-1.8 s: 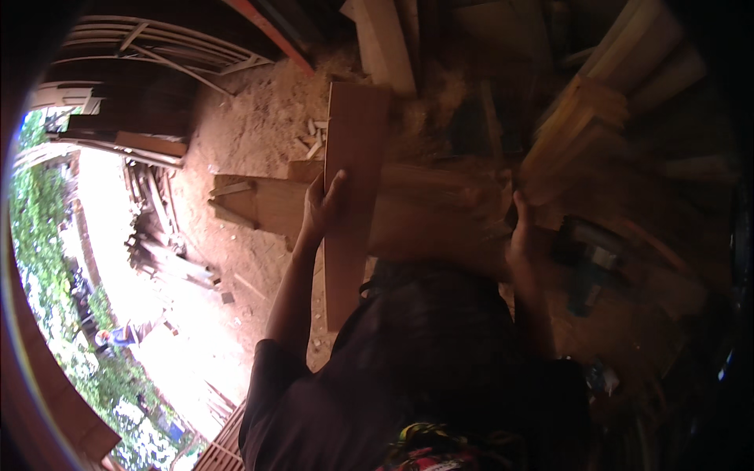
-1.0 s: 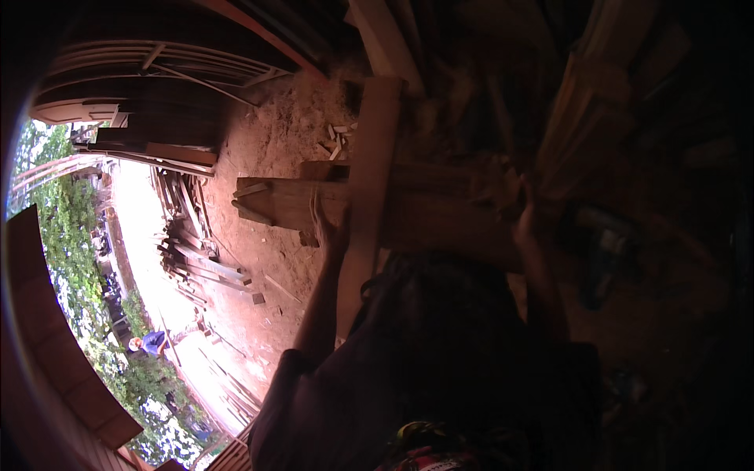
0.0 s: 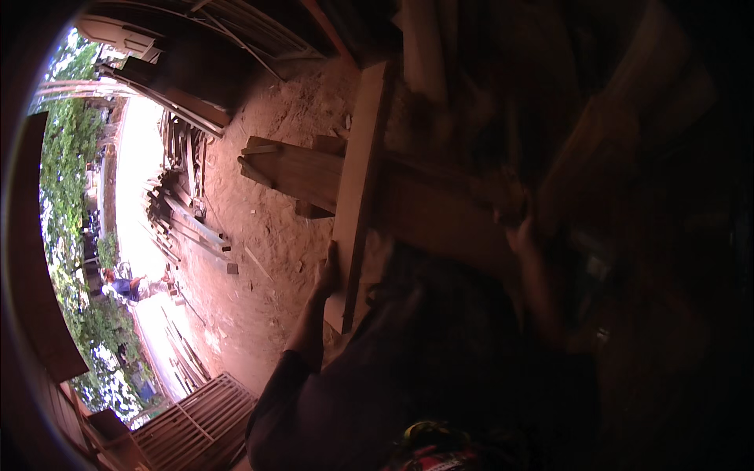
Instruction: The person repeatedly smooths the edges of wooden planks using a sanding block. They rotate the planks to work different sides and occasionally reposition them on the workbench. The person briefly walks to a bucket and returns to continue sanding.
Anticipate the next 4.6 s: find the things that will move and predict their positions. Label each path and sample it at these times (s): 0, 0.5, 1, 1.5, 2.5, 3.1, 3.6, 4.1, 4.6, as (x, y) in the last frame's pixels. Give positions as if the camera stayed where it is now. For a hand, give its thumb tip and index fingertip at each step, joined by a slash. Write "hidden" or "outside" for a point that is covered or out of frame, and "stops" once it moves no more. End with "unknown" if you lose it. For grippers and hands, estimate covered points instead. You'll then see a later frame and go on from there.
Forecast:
reddish wooden plank: (358, 194) (351, 193) (351, 184) (354, 176) (370, 123) (390, 128) (409, 70) (423, 39) (423, 39)
wooden block tool with crossbar: (511, 200) (514, 197) (524, 204) (523, 205) (515, 216) (516, 214) (517, 213) (518, 219) (488, 195)
left hand: (330, 244)/(341, 258) (340, 246)/(363, 262) (335, 242)/(357, 261) (327, 221)/(348, 241) (365, 109)/(373, 130) (388, 116)/(388, 129) (390, 56)/(404, 66) (407, 129)/(413, 129) (382, 143)/(386, 138)
right hand: (529, 194)/(513, 188) (534, 192)/(517, 186) (545, 207)/(531, 200) (538, 204)/(525, 200) (535, 216)/(520, 210) (536, 217)/(521, 213) (538, 216)/(521, 212) (534, 218)/(526, 207) (512, 206)/(507, 189)

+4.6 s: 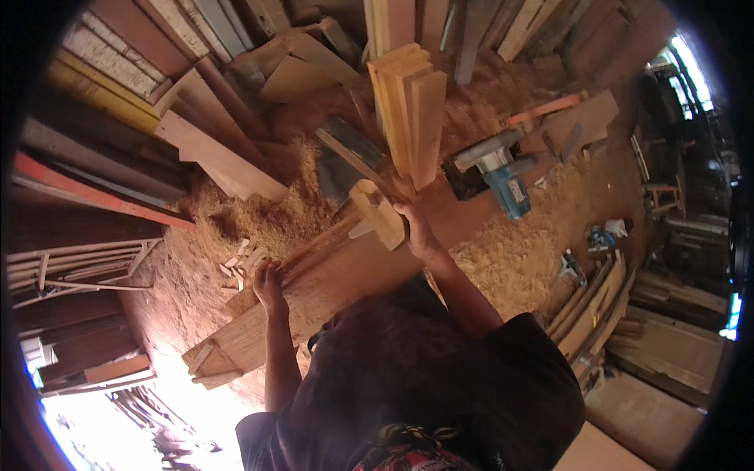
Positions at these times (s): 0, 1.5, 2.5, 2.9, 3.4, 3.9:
long wooden plank: (428, 130) (441, 110) (429, 139) (384, 189) (296, 321) (305, 317)
wooden block tool with crossbar: (378, 213) (575, 181) (585, 176) (591, 178) (492, 231) (405, 305)
left hand: (271, 263)/(269, 257) (423, 103)/(426, 75) (398, 145)/(374, 141) (301, 236)/(275, 226) (344, 357)/(310, 355) (393, 355)/(355, 357)
right hand: (401, 201)/(384, 194) (593, 187)/(577, 177) (599, 184)/(585, 175) (611, 189)/(592, 175) (520, 235)/(492, 221) (411, 318)/(399, 276)

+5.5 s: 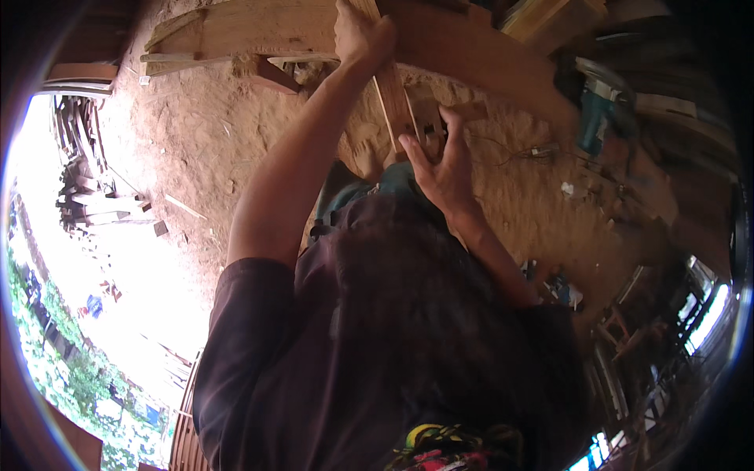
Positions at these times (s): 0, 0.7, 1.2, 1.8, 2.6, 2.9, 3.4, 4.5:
long wooden plank: (375, 41) (367, 40) (366, 45) (355, 32) (328, 10) (333, 3) (314, 15) (357, 32)
wooden block tool with crossbar: (426, 121) (417, 124) (419, 175) (456, 196) (446, 197) (444, 246) (440, 200) (513, 91)
left hand: (387, 22)/(355, 7) (380, 21)/(349, 1) (377, 20)/(348, 2) (375, 5)/outside (332, 18)/(325, 9) (318, 37)/(313, 21) (299, 77)/(281, 52) (367, 32)/(339, 15)
right hand: (405, 142)/(435, 112) (397, 133)/(428, 100) (406, 191)/(431, 162) (442, 193)/(465, 178) (427, 194)/(451, 190) (428, 233)/(445, 225) (430, 197)/(439, 194) (521, 90)/(521, 80)

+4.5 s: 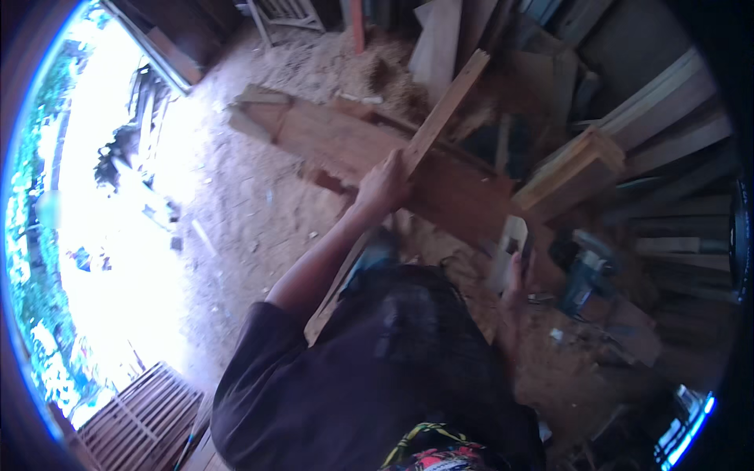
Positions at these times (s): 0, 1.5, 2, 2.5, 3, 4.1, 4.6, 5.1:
long wooden plank: (401, 177) (416, 135) (409, 111) (483, 116) (506, 120) (479, 124) (472, 121) (451, 133)
wooden block tool with crossbar: (510, 252) (511, 118) (507, 298) (499, 354) (458, 377) (423, 347) (360, 359) (285, 310)
left hand: (408, 180)/(391, 155) (392, 190)/(372, 160) (401, 121)/(400, 92) (500, 187)/(512, 162) (513, 210)/(529, 191) (502, 173)/(518, 155) (481, 141)/(501, 125) (420, 306)/(443, 299)
right hand: (516, 254)/(521, 241) (505, 111)/(526, 121) (495, 292)/(511, 303) (489, 347)/(502, 356) (461, 371)/(456, 381) (422, 341)/(425, 350) (363, 360)/(364, 360) (294, 314)/(288, 309)

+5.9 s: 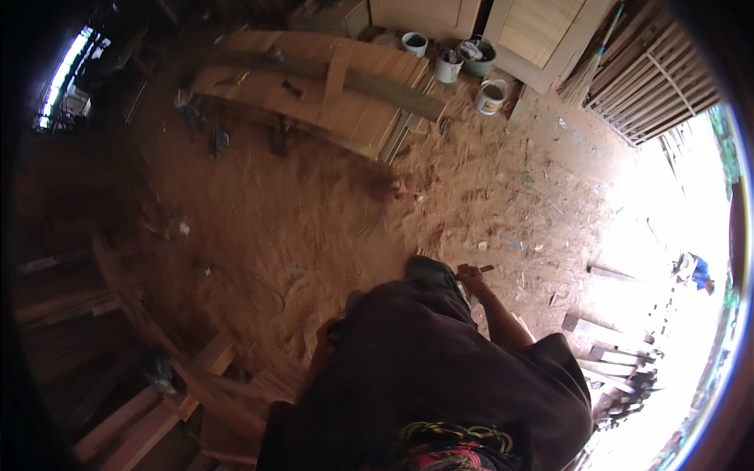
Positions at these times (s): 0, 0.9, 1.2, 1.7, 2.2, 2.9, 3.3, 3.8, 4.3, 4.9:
wooden block tool with crossbar: (470, 274) (530, 197) (546, 173) (551, 115) (551, 73) (526, 51) (478, 15) outside (442, 2) (395, 3)
left hand: (337, 320)/(336, 318) (421, 184)/(420, 187) (434, 104)/(433, 108) (433, 132)/(437, 138) (448, 84)/(446, 88) (415, 69)/(415, 74) (425, 45)/(425, 53) outside/(442, 5) (435, 3)/(434, 1) (383, 5)/(387, 7)
right hand: (454, 273)/(464, 264) (507, 238)/(518, 225) (534, 176)/(541, 163) (544, 141)/(544, 132) (548, 64)/(546, 70) (519, 42)/(521, 50) (476, 12)/(475, 14) outside outside outside

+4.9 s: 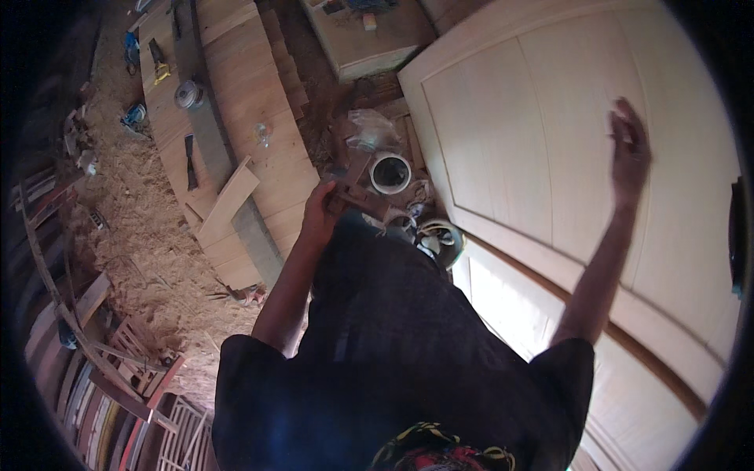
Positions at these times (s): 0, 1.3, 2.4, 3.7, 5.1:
wooden block tool with crossbar: (351, 188) (307, 121) (367, 123) (376, 106) (383, 139)
left hand: (326, 183)/(335, 182) (295, 105)/(301, 115) (354, 122)/(351, 123) (376, 104)/(368, 105) (358, 149)/(368, 142)

